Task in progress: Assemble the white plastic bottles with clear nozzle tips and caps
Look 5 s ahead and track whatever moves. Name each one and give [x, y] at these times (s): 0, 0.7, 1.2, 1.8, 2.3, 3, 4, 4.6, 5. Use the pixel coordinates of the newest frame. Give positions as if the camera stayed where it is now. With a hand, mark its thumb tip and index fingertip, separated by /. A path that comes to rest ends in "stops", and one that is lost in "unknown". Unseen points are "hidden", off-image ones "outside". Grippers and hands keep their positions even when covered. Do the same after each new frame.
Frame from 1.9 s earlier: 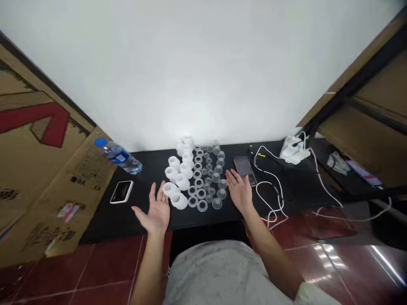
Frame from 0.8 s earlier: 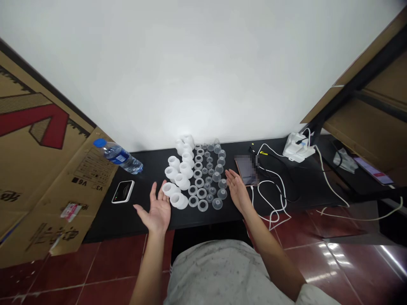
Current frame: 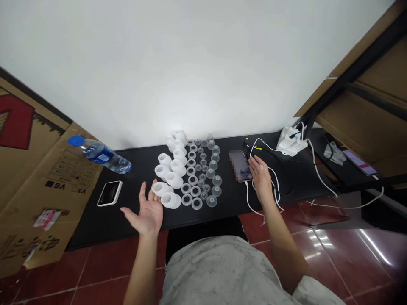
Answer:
translucent screw collar ring: [196, 203] [196, 203] [196, 203] [196, 203] [196, 203] [196, 203] [195, 208] [199, 200] [201, 194]
clear nozzle tip: [204, 196] [204, 196] [204, 196] [204, 196] [204, 196] [204, 196] [205, 195] [209, 188] [215, 188]
left hand: [120, 209]/[146, 183] [120, 208]/[145, 183] [119, 209]/[145, 183] [122, 207]/[144, 184] [142, 216]/[146, 209] [197, 210]/[201, 200] [196, 215]/[198, 215] [193, 200]/[199, 203] [195, 193]/[198, 194]
right hand: [261, 165]/[255, 158] [254, 170]/[246, 161] [232, 174]/[225, 168] [227, 177]/[223, 169] [225, 178]/[222, 169] [212, 200]/[220, 176] [207, 196]/[205, 199] [213, 185]/[214, 187] [214, 176]/[216, 186]

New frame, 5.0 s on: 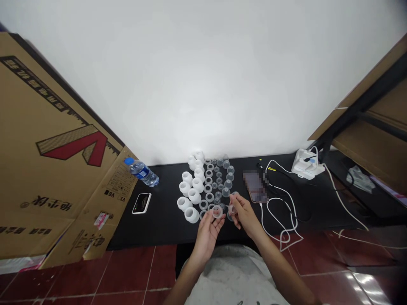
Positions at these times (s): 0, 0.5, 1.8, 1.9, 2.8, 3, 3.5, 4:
clear nozzle tip: [230, 207] [222, 210] [219, 214] [219, 214] [223, 212] [223, 212] [222, 211] [220, 209]
left hand: [212, 210]/[215, 211] [212, 210]/[214, 205] [219, 215]/[218, 211] [219, 216]/[217, 211] [224, 216]/[223, 210] [224, 215]/[224, 210] [222, 212]/[221, 207] [219, 210]/[218, 205]
right hand: [230, 195]/[231, 205] [224, 211]/[223, 208] [222, 212]/[220, 213] [221, 212]/[220, 213] [227, 208]/[225, 211] [227, 208]/[225, 212] [226, 208]/[223, 207] [223, 213]/[217, 204]

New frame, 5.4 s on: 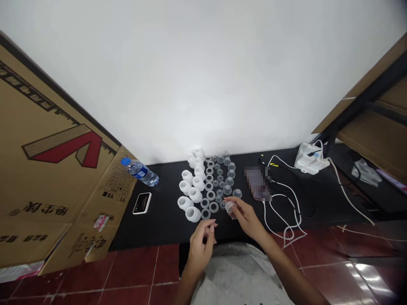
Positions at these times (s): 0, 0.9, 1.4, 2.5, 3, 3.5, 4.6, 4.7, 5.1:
white plastic bottle: [193, 214] [186, 223] [210, 216] [204, 214] [206, 214] [206, 216] stops
translucent screw collar ring: [230, 208] [224, 217] [226, 206] [221, 208] [221, 211] [220, 212] [221, 213] stops
clear nozzle tip: [230, 205] [226, 212] [229, 204] [226, 207] [226, 210] [225, 211] stops
left hand: [212, 230]/[215, 223] [193, 222]/[184, 218] [212, 223]/[209, 215] [202, 216]/[198, 207] [204, 217]/[200, 206] [205, 217]/[202, 208] [202, 212]/[204, 219] stops
right hand: [231, 205]/[225, 201] [226, 222]/[223, 208] [227, 210]/[228, 203] [228, 210]/[231, 210] [227, 210]/[226, 209] [227, 210]/[226, 210] [227, 215]/[225, 209] stops

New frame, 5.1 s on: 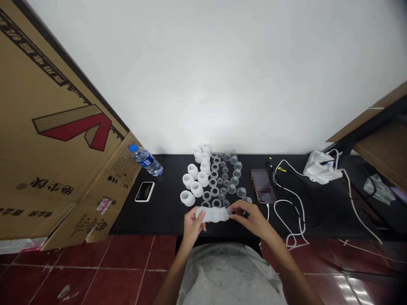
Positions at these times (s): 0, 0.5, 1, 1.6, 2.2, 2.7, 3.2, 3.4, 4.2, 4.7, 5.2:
left hand: [205, 210]/[206, 216] [207, 210]/[206, 215] [206, 209]/[206, 215] [204, 214]/[204, 206] [205, 215]/[205, 207] [204, 215]/[204, 207] [206, 217]/[204, 207] [208, 220]/[205, 206] stops
right hand: [230, 214]/[229, 211] [231, 213]/[230, 210] [230, 213]/[231, 213] [229, 214]/[231, 214] [229, 214]/[231, 212] [228, 212]/[230, 214] [230, 209]/[233, 218] [230, 207]/[236, 219] [230, 207]/[237, 218] [223, 217]/[224, 202] [222, 217]/[224, 209]

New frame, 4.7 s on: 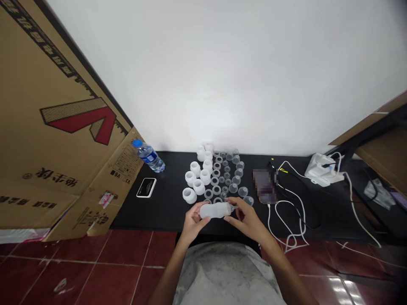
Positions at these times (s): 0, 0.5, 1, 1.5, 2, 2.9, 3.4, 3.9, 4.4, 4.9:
white plastic bottle: [214, 210] [214, 210] [214, 213] [216, 213] [212, 207] [211, 205] [211, 206] [212, 206] [209, 211] [206, 214]
translucent screw collar ring: [227, 209] [228, 209] [227, 210] [228, 209] [225, 203] [224, 201] [224, 204] [225, 205] [222, 211] [219, 215]
clear nozzle tip: [233, 208] [233, 209] [233, 209] [233, 207] [230, 201] [229, 200] [229, 203] [230, 204] [228, 211] [225, 215]
clear dome cap: hidden hidden hidden hidden [241, 209] [237, 216] [238, 202] [232, 204] [230, 211] [226, 215]
left hand: [211, 216]/[208, 204] [211, 216]/[209, 203] [209, 216]/[209, 204] [211, 218]/[211, 207] [207, 211]/[205, 203] [208, 212]/[203, 200] [207, 211]/[204, 200] [208, 211]/[204, 198] [212, 216]/[205, 203] [204, 211]/[203, 208]
right hand: [226, 215]/[226, 200] [225, 215]/[226, 207] [226, 214]/[225, 202] [226, 211]/[227, 208] [238, 205]/[238, 204] [234, 206]/[236, 213] [244, 197]/[240, 196] [231, 210]/[231, 200] [224, 218]/[225, 206] [219, 221]/[216, 208]

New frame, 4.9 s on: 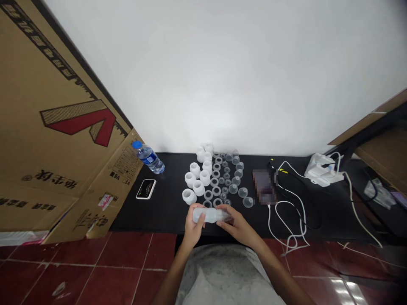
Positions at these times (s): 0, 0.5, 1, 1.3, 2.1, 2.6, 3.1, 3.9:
white plastic bottle: [206, 215] [205, 215] [205, 215] [205, 214] [205, 224] [201, 233] [204, 238] [210, 264]
translucent screw collar ring: [219, 216] [218, 215] [218, 214] [218, 214] [215, 219] [203, 218] [202, 225] [210, 252]
clear nozzle tip: [225, 216] [223, 215] [223, 215] [222, 213] [220, 218] [204, 211] [202, 220] [209, 243]
clear dome cap: [226, 216] [224, 215] [223, 215] [223, 213] [221, 218] [204, 210] [202, 219] [209, 242]
left hand: [204, 212]/[203, 209] [203, 211]/[201, 209] [203, 212]/[201, 208] [204, 212]/[202, 208] [209, 227]/[209, 217] [207, 237]/[205, 211] [210, 236]/[206, 221] [207, 256]/[206, 231]
right hand: [219, 223]/[216, 209] [216, 222]/[215, 209] [218, 224]/[216, 211] [219, 224]/[216, 209] [219, 225]/[217, 211] [205, 218]/[205, 210] [207, 220]/[207, 215] [238, 219]/[233, 225]

